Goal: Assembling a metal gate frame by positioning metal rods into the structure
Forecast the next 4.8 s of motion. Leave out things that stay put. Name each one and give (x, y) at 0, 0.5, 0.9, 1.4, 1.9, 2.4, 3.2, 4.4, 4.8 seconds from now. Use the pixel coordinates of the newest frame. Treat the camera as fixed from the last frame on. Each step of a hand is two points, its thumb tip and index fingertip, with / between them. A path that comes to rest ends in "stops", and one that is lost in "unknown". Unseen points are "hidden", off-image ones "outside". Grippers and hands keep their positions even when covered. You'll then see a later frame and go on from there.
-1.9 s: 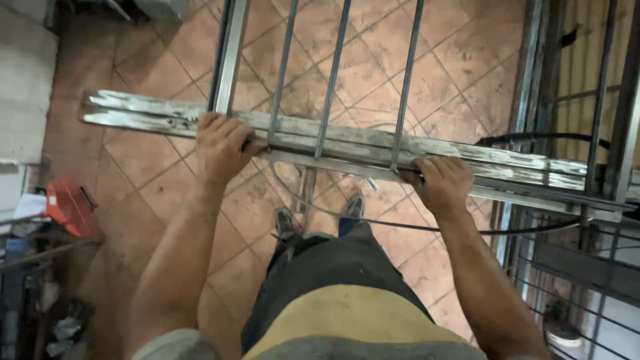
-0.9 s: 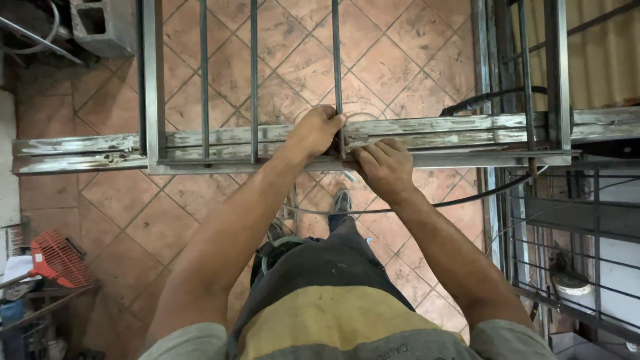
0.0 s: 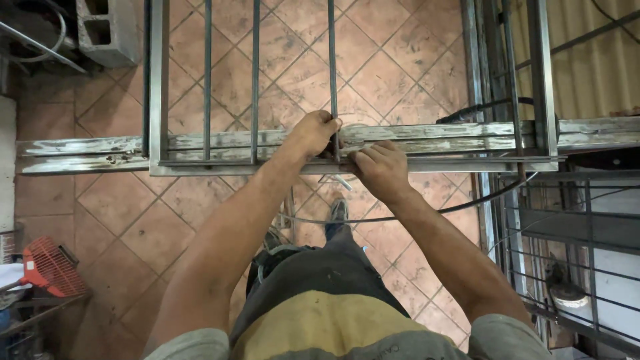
dark metal rod: (333, 78) (336, 71) (325, 76) (325, 76) (325, 76) (336, 83) (336, 83) (340, 78) (351, 24)
left hand: (347, 128)/(342, 129) (342, 121)/(339, 121) (218, 143)/(199, 123) (208, 175)/(198, 160) (202, 172)/(195, 161) (339, 135)/(333, 131) (343, 138)/(336, 137) (347, 144)/(337, 143) (324, 163)/(317, 140)
right hand: (345, 156)/(355, 157) (347, 157)/(358, 158) (340, 163)/(347, 154) (340, 162)/(348, 156) (340, 165)/(350, 156) (332, 167)/(354, 160) (338, 165)/(353, 164) (339, 163)/(351, 157) (340, 169)/(347, 153)

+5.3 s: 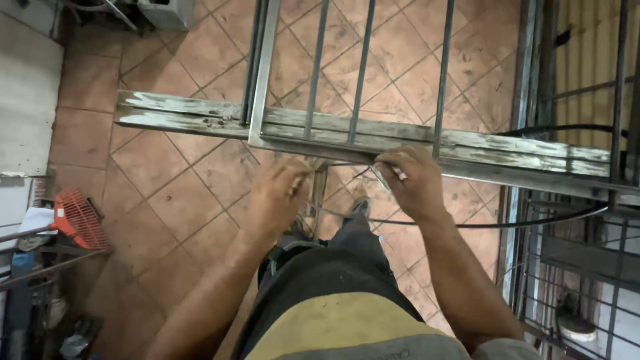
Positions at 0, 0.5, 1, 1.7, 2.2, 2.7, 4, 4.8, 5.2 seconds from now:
dark metal rod: (256, 62) (256, 62) (256, 62) (256, 62) (256, 62) (256, 62) outside outside outside
left hand: (309, 172)/(312, 169) (316, 114)/(306, 110) (298, 118)/(291, 102) (9, 122)/(35, 116) outside outside outside outside outside
right hand: (376, 162)/(377, 157) (358, 160)/(362, 145) (332, 154)/(338, 148) (43, 66)/(63, 65) outside outside outside outside outside

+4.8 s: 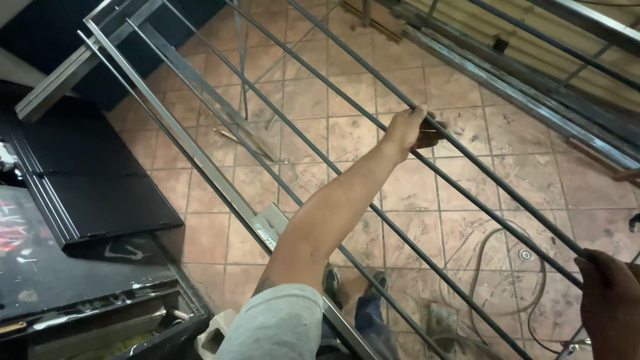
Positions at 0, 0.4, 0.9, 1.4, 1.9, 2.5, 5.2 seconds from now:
dark metal rod: (430, 120) (421, 109) (419, 106) (468, 155) (521, 190) (588, 205) (588, 205)
dark metal rod: (215, 190) (215, 190) (215, 190) hidden hidden hidden (467, 95)
left hand: (426, 106)/(433, 116) (419, 94)/(429, 107) (418, 91)/(426, 102) (444, 123)/(438, 125) (470, 188)/(475, 197) (366, 306)/(378, 312) (483, 71)/(493, 90)
right hand: (582, 260)/(584, 256) (577, 241)/(582, 236) (575, 237)/(578, 230) (569, 218)/(557, 212) (519, 174)/(524, 179) outside (616, 199)/(617, 194)

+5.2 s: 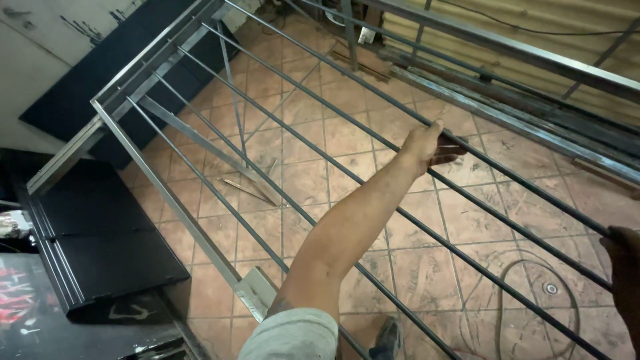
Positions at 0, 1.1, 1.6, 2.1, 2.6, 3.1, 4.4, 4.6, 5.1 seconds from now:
dark metal rod: (400, 151) (400, 151) (400, 151) (400, 151) (400, 151) (400, 151) outside outside outside
dark metal rod: (445, 134) outside stops
left hand: (442, 121)/(455, 138) outside outside unknown
right hand: (607, 235)/(607, 229) outside outside unknown

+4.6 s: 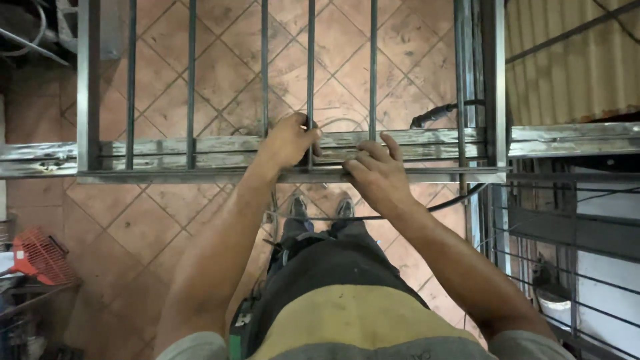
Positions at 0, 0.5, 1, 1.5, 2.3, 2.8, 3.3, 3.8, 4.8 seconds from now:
dark metal rod: (311, 82) (332, 86) (333, 88) (334, 84) (333, 84) stops
dark metal rod: (373, 78) (373, 78) (373, 78) (373, 78) (373, 78) (376, 85) (378, 90) (381, 96) (397, 83)
left hand: (321, 132)/(317, 131) (345, 131)/(339, 131) (344, 130)/(340, 126) (345, 133)/(339, 131) (345, 137)/(335, 133) (380, 131)/(376, 129) (391, 138)/(381, 136) (398, 141)/(387, 137) (406, 141)/(397, 137)
right hand: (343, 174)/(348, 166) (343, 169)/(356, 172) (344, 170)/(353, 174) (345, 171)/(353, 175) (387, 180)/(394, 150) (381, 168)/(388, 167) (384, 173)/(390, 169) (389, 177)/(398, 166) (413, 174)/(422, 181)

